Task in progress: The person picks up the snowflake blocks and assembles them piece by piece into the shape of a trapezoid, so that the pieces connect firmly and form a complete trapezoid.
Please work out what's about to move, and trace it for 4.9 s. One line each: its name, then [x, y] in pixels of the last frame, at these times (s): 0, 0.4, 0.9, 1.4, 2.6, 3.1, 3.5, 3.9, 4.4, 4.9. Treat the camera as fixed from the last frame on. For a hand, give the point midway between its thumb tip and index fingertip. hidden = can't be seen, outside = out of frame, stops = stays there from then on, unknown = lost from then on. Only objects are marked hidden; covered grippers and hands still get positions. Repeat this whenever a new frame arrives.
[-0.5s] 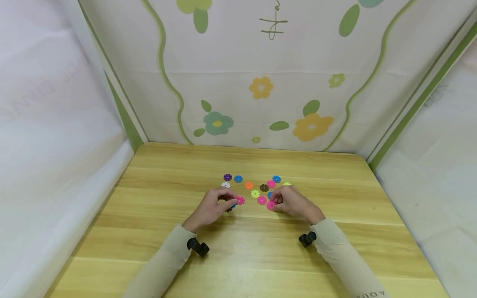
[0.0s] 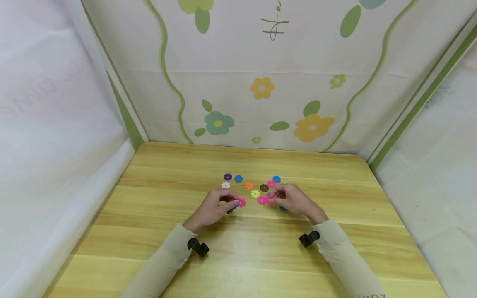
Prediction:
pink snowflake block: [270, 200] [261, 195] [252, 197] [250, 197] [241, 201] stops
pink snowflake block: [262, 200] [262, 200] [262, 200] [262, 200] [262, 200] [262, 200] [261, 200] [264, 203] [265, 198] [250, 197]
right hand: [271, 202] [262, 199] [254, 199] [250, 200] [246, 204] [258, 201] [259, 202] [263, 206] [265, 202] [252, 200]

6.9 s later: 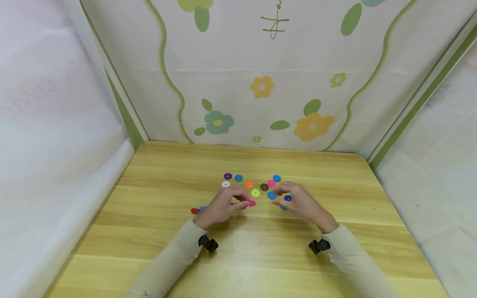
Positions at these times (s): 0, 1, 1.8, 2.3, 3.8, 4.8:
multicolored chain of snowflake blocks: [242, 205] [242, 207] [241, 206] [242, 206] [217, 205] [234, 205]
blue snowflake block: [284, 208] [285, 204] [278, 201] [263, 201] [257, 202] [263, 202]
right hand: [273, 201] [282, 206] [276, 207] [262, 203] [257, 201] [266, 200]

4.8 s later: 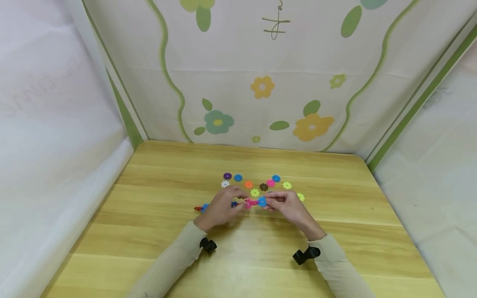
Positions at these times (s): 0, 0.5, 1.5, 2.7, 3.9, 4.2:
multicolored chain of snowflake blocks: [234, 204] [239, 207] [243, 207] [255, 209] stops
pink snowflake block: [248, 203] [256, 203] [260, 211] [272, 214] stops
pink snowflake block: [255, 202] [264, 202] [266, 211] [279, 215] stops
blue snowflake block: [262, 201] [272, 202] [274, 213] [287, 216] [287, 218] hidden
white snowflake block: hidden hidden hidden [302, 210] [258, 185] [241, 189]
left hand: [248, 203] [208, 203] [210, 200] [223, 200] stops
right hand: [265, 200] [276, 201] [294, 204] [303, 214] [258, 189] [243, 192]

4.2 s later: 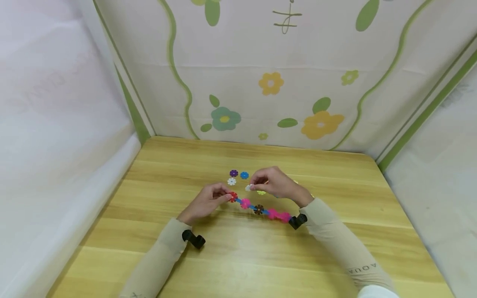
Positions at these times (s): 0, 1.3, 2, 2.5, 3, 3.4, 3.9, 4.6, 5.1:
white snowflake block: [249, 188] [238, 195] [239, 199] stops
white snowflake block: [232, 181] [232, 181] [232, 181] [232, 181] [232, 181] [231, 182] [237, 186] [248, 189] [244, 194]
left hand: [231, 197] [229, 198] [236, 196] [239, 204] stops
right hand: [250, 191] [240, 198] [240, 201] [240, 200] [234, 183] [229, 184] [235, 187] [249, 190] [246, 197]

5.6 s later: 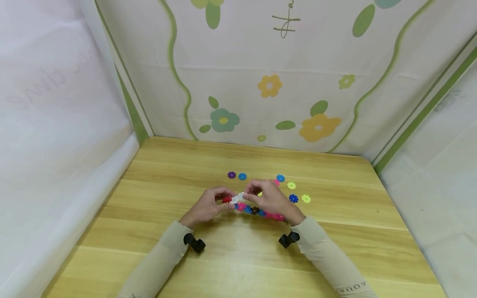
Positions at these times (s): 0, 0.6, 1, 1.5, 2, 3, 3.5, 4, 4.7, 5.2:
purple snowflake block: [232, 175] [232, 175] [232, 175] [232, 175] [232, 175] [235, 177] [243, 183] [245, 190] [243, 191] [239, 195]
right hand: [243, 199] [240, 200] [241, 201] [239, 201] [241, 178] [233, 181] [243, 185] [247, 193] [245, 194] [241, 196]

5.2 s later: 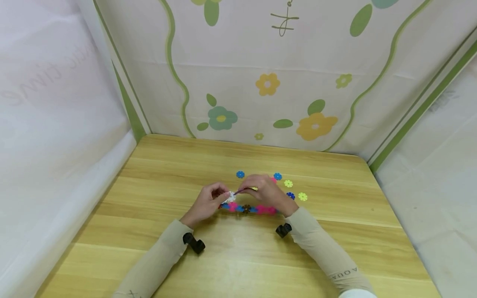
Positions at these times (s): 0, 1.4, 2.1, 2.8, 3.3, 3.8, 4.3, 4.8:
blue snowflake block: [240, 175] [240, 175] [239, 174] [245, 174] [245, 183] [241, 189] [237, 192] [237, 193]
right hand: [239, 194] [241, 182] [237, 178] [245, 175] [247, 185] [241, 190] [237, 193] [235, 194]

